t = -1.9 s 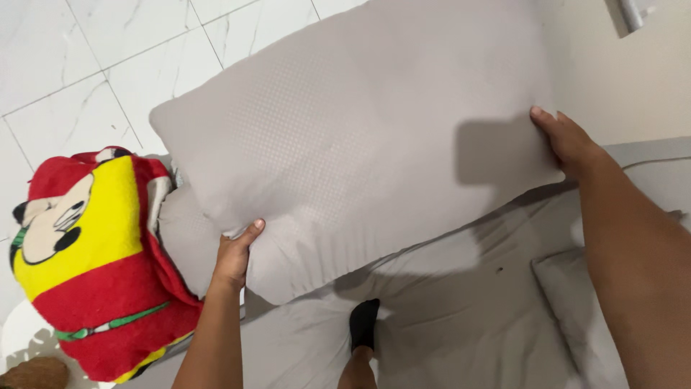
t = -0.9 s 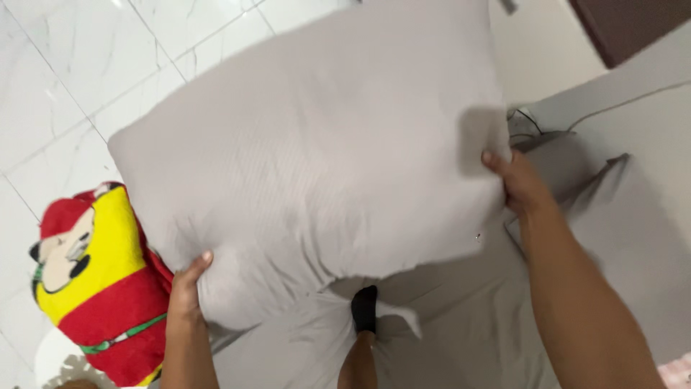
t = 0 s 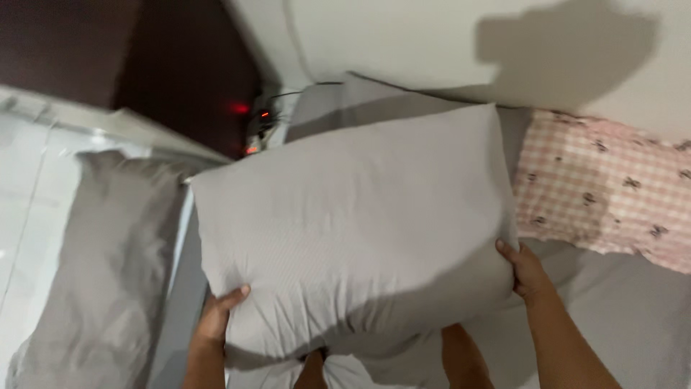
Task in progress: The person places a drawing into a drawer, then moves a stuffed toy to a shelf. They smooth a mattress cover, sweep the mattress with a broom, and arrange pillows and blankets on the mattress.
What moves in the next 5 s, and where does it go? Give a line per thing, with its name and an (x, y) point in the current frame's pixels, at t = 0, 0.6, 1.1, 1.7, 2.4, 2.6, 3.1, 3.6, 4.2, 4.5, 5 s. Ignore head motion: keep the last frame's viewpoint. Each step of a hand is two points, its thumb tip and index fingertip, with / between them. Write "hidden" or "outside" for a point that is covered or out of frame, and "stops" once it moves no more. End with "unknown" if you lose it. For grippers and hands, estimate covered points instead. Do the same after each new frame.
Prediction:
gray rectangular pillow: (356, 232) (419, 161) (419, 155) (428, 159) (443, 140) (440, 136) (422, 110) stops
long gray bolster pillow: (103, 281) (103, 281) (103, 281) (103, 281) (103, 281) (103, 281) (103, 281) (103, 281) (74, 300) (67, 286) (51, 277)
left hand: (248, 289)/(236, 281) (343, 159)/(316, 138) (397, 176)/(388, 145) (364, 167)/(322, 165) (369, 97)/(355, 95) (383, 114)/(366, 91) (336, 187)/(322, 171) (209, 308)/(189, 305) outside outside outside
right hand: (498, 239)/(498, 239) (559, 227)/(567, 237) (506, 212)/(534, 197) (524, 214)/(544, 220) (568, 165)/(577, 159) (551, 163)/(574, 160) (468, 164)/(470, 150) (307, 209)/(304, 198) (198, 195)/(202, 190) (154, 178)/(173, 177) (125, 182)/(127, 181)

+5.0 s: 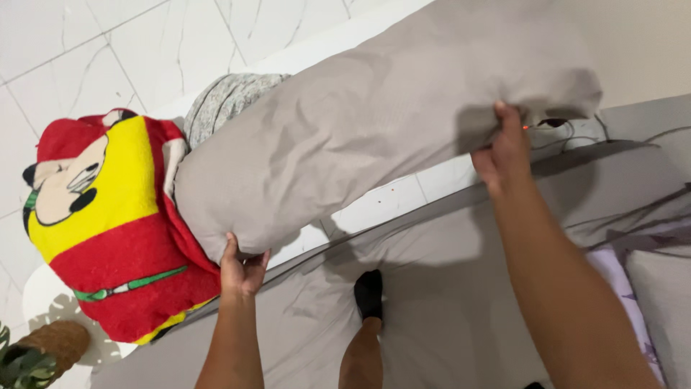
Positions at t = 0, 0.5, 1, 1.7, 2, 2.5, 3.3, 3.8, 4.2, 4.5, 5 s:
long gray bolster pillow: (378, 121) (543, 222) outside outside outside outside stops
left hand: (227, 235)/(244, 232) (276, 251)/(283, 239) (416, 290)/(412, 263) outside outside outside outside outside outside/(225, 388) outside/(212, 373) (212, 355)/(194, 330)
right hand: (501, 102)/(494, 96) outside/(690, 257) outside outside outside outside outside outside outside/(455, 367) (388, 345)/(387, 317) (304, 281)/(308, 269)

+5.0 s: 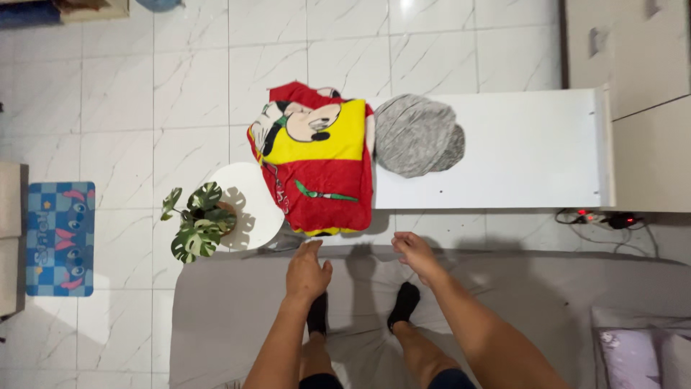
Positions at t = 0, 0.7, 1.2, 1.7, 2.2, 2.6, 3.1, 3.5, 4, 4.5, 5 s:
red and yellow Mickey Mouse blanket: (315, 162) (310, 146) (342, 160) (379, 247) (434, 296) (481, 317) (526, 374) outside outside outside outside
left hand: (328, 261)/(320, 239) (317, 249)/(307, 226) (309, 211)/(321, 195) (333, 202)/(334, 200) (396, 353)/(485, 309) outside/(544, 372) outside outside outside outside outside
right hand: (395, 240)/(394, 235) (354, 188)/(353, 181) (352, 232)/(349, 201) (388, 311)/(379, 291) (446, 376)/(446, 322) outside/(521, 388) outside outside outside outside outside

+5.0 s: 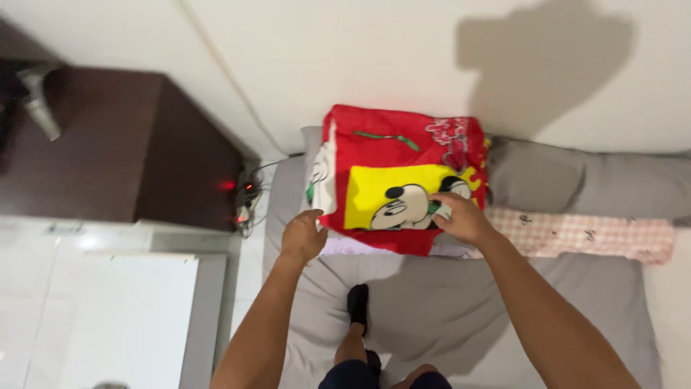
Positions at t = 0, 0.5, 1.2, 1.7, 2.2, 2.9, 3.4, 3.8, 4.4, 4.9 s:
gray floral patterned cloth: outside outside outside (92, 368) (143, 360) (239, 343) (329, 347) (324, 376) (404, 377) (367, 381)
left hand: (326, 228)/(320, 211) (277, 300)/(267, 285) outside (152, 371)/(127, 362) (140, 375)/(143, 357) (232, 333)/(243, 321) (186, 311)/(196, 294) (248, 366)/(253, 334) (375, 368)/(390, 317) (342, 331)/(349, 299)
right hand: (435, 218)/(431, 196) (366, 263)/(356, 242) (246, 362)/(238, 348) (231, 358)/(229, 345) (234, 358)/(232, 345) (287, 313)/(284, 294) (480, 261)/(473, 233) (585, 276)/(584, 265) (515, 261)/(445, 225) (441, 297)/(437, 264)

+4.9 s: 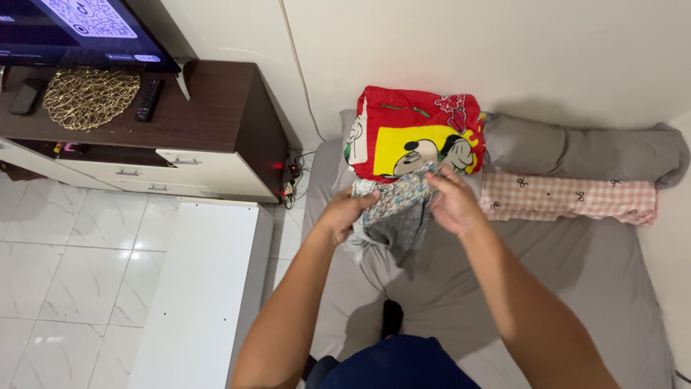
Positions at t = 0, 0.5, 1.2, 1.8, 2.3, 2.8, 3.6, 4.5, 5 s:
gray floral patterned cloth: (394, 211) (377, 197) (381, 200) (389, 184) (395, 180) (379, 207) (447, 241) (487, 244) (512, 245)
left hand: (378, 191)/(379, 186) (294, 160)/(294, 170) (314, 163)/(308, 155) (406, 194)/(385, 142) (399, 146)/(398, 94) (343, 80)/(313, 66) (414, 300)/(424, 283) (494, 233)/(495, 220) (508, 234)/(511, 225)
right hand: (429, 175)/(427, 161) (463, 141)/(461, 132) (441, 147)/(442, 140) (404, 175)/(396, 154) (435, 206)/(406, 177) (423, 276)/(398, 246) (505, 171)/(465, 176) (491, 272)/(488, 254) (519, 259)/(517, 247)

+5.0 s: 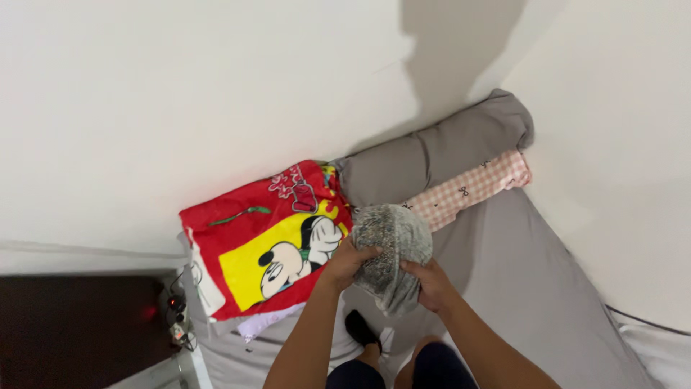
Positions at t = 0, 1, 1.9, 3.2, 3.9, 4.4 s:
gray floral patterned cloth: (391, 254) (390, 128) (331, 160) hidden hidden hidden
left hand: (380, 250)/(380, 233) (372, 131)/(361, 121) (341, 216)/(329, 204) outside outside outside
right hand: (404, 262)/(400, 245) (390, 148)/(382, 146) (357, 193)/(345, 184) outside outside outside

